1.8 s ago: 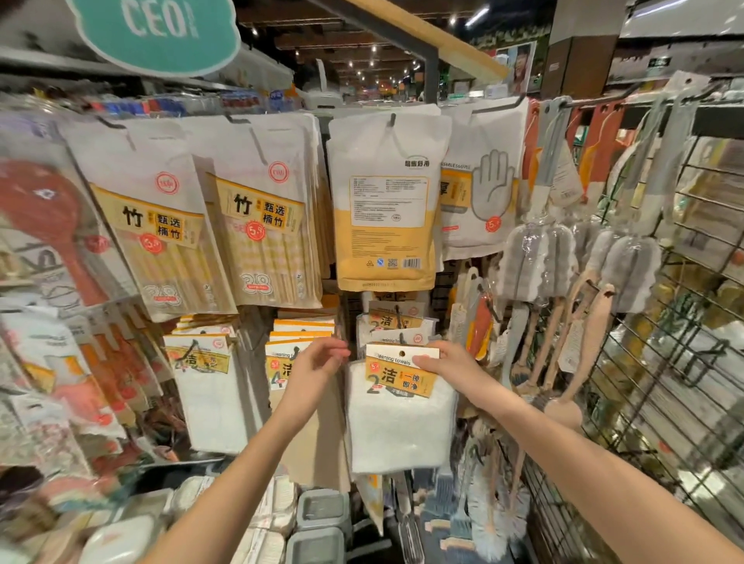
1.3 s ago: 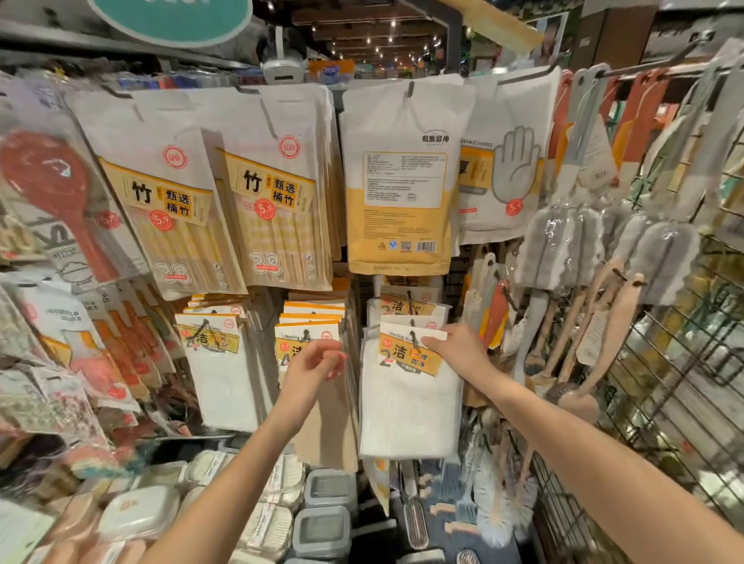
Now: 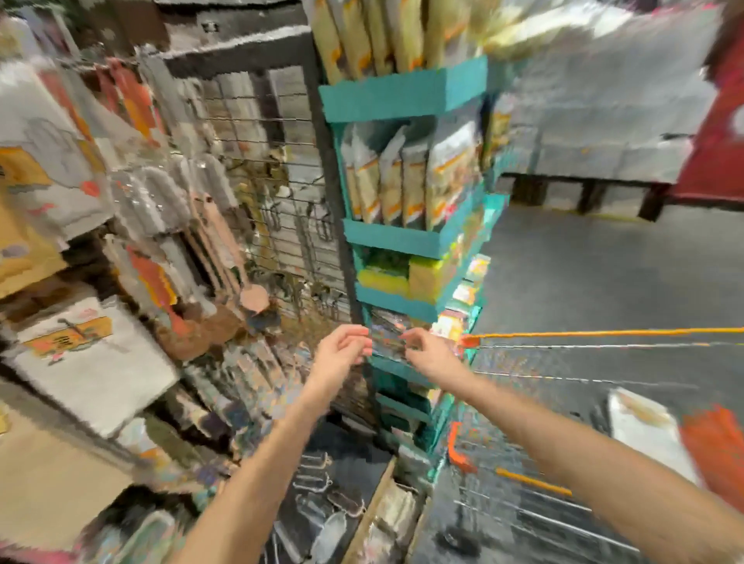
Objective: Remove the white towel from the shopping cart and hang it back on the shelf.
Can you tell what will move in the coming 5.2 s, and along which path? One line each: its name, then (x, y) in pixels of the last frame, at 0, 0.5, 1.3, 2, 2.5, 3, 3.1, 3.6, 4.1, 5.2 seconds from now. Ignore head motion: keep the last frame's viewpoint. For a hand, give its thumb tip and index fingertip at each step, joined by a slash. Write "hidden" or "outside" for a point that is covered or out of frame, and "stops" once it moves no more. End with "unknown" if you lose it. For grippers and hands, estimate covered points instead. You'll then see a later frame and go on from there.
white towel with yellow label: (649, 433) (649, 433) (649, 433) (648, 434) (611, 422) (598, 413) (593, 410) (589, 373) (485, 338) (131, 385)
white towel with yellow label: hidden hidden hidden (687, 422) (671, 440) (657, 454) (656, 451) (688, 394) (625, 334) (220, 329)
left hand: (362, 343)/(368, 338) (602, 364)/(611, 358) (635, 401)/(639, 399) (616, 396)/(611, 392) (578, 392)/(577, 391) (565, 388)/(567, 387) (565, 387)/(567, 386) (568, 359)/(570, 358) (449, 310)/(451, 307) (67, 366)/(71, 364)
right hand: (409, 355)/(401, 342) (659, 410)/(647, 402) (738, 446)/(729, 445) (719, 440)/(713, 441) (648, 407)/(643, 409) (664, 430)/(663, 413) (669, 428)/(666, 418) (700, 395)/(707, 392) (604, 290)/(608, 288) (225, 290)/(227, 290)

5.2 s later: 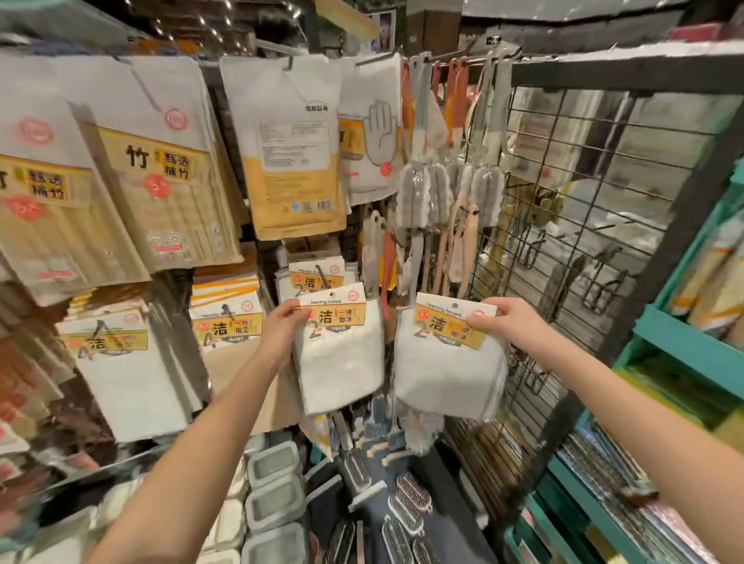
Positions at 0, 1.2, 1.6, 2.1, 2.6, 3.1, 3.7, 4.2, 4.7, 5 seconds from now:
white towel with yellow label: (339, 351) (328, 325) (318, 290) (316, 277) hidden hidden hidden hidden hidden hidden
white towel with yellow label: (449, 361) (412, 358) (359, 357) (345, 349) (334, 332) (318, 316) stops
left hand: (310, 312)/(313, 311) (302, 288)/(302, 294) (288, 282)/(290, 274) (271, 298)/(278, 291) (269, 317)/(276, 309) (424, 340)/(438, 337) outside outside outside outside
right hand: (464, 318)/(462, 317) (419, 312)/(417, 312) (361, 304)/(359, 302) (345, 294)/(346, 300) (337, 275)/(353, 275) (477, 327)/(474, 332) outside outside outside outside

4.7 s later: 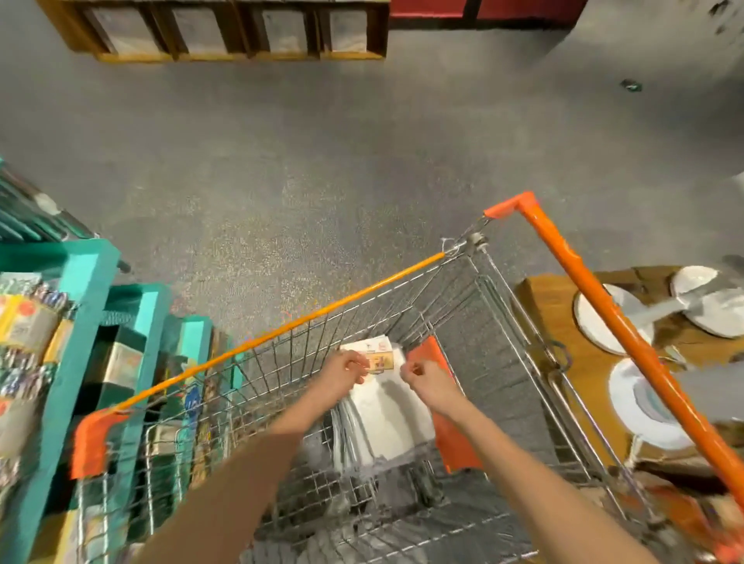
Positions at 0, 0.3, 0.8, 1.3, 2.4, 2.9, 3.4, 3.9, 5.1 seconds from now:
white towel with yellow label: (389, 404) (389, 404) (390, 400) (357, 411) (249, 436) outside hidden hidden hidden
white towel with yellow label: hidden hidden hidden (393, 394) (360, 402) outside outside hidden hidden
left hand: (357, 374)/(368, 370) (356, 362)/(356, 354) (357, 367)/(353, 353) (317, 388)/(315, 386) (216, 444)/(219, 447) outside unknown
right hand: (402, 364)/(408, 380) (404, 368)/(404, 374) (420, 380)/(414, 383) (387, 360)/(381, 356) (355, 381)/(359, 378) outside unknown

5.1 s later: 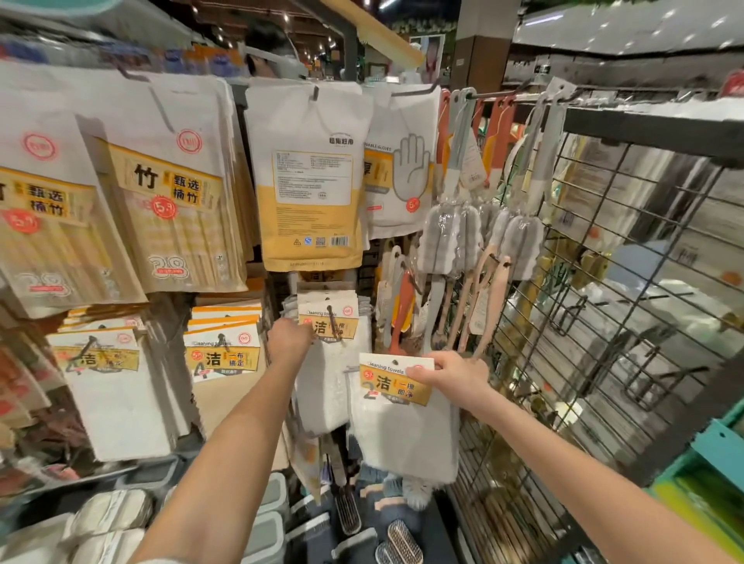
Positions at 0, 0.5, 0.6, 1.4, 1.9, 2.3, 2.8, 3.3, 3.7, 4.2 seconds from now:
white towel with yellow label: (328, 361) (325, 314) (325, 314) hidden hidden hidden hidden hidden hidden hidden
white towel with yellow label: (403, 421) (339, 402) (341, 397) (330, 357) stops
left hand: (308, 326)/(306, 332) (284, 346)/(293, 335) (282, 350)/(293, 339) (283, 345)/(295, 338) (472, 405)/(489, 405) outside unknown
right hand: (407, 371)/(405, 374) (342, 344)/(337, 340) (348, 343)/(343, 340) (346, 315)/(355, 318) (515, 434)/(512, 423) outside unknown

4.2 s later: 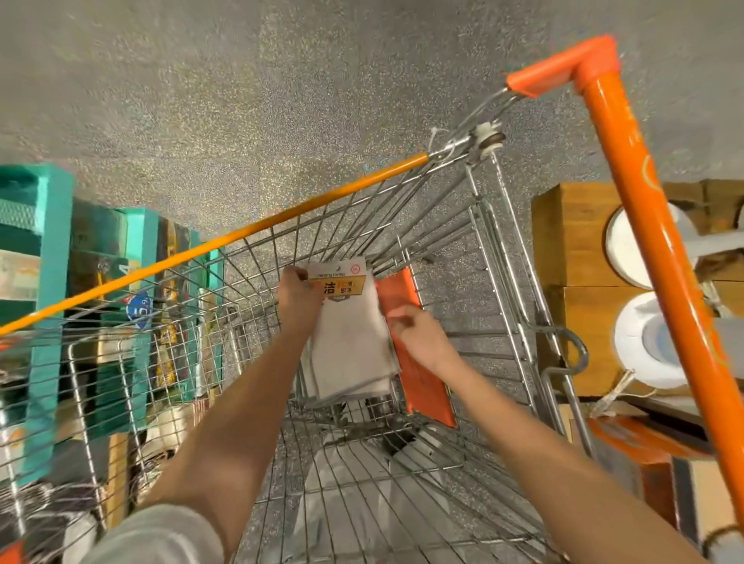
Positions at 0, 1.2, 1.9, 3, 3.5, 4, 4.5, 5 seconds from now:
white towel with yellow label: (348, 331) (289, 351) (236, 366) hidden hidden hidden hidden hidden
white towel with yellow label: hidden (341, 317) (324, 351) hidden hidden hidden hidden hidden
left hand: (314, 286)/(308, 276) (228, 331)/(226, 334) (168, 365)/(181, 364) unknown
right hand: (395, 323)/(387, 312) (342, 281)/(349, 276) (333, 303)/(344, 308) unknown

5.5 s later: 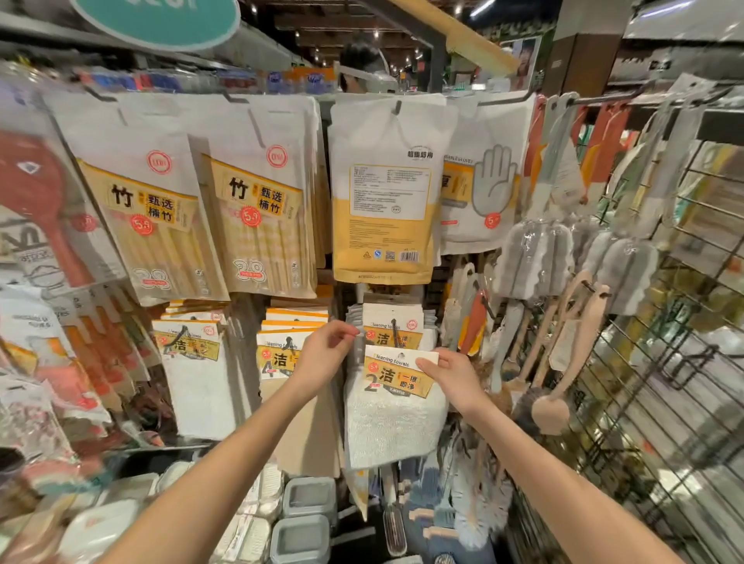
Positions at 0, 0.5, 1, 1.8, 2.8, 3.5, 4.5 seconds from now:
white towel with yellow label: (394, 409) (397, 407) (390, 376) (371, 402) hidden hidden hidden
left hand: (348, 337)/(358, 332) (352, 348)/(360, 341) (359, 350)/(370, 345) (517, 462)/(534, 463) unknown
right hand: (419, 361)/(417, 361) (416, 362)/(413, 360) (403, 316)/(414, 323) (578, 515)/(581, 489) unknown

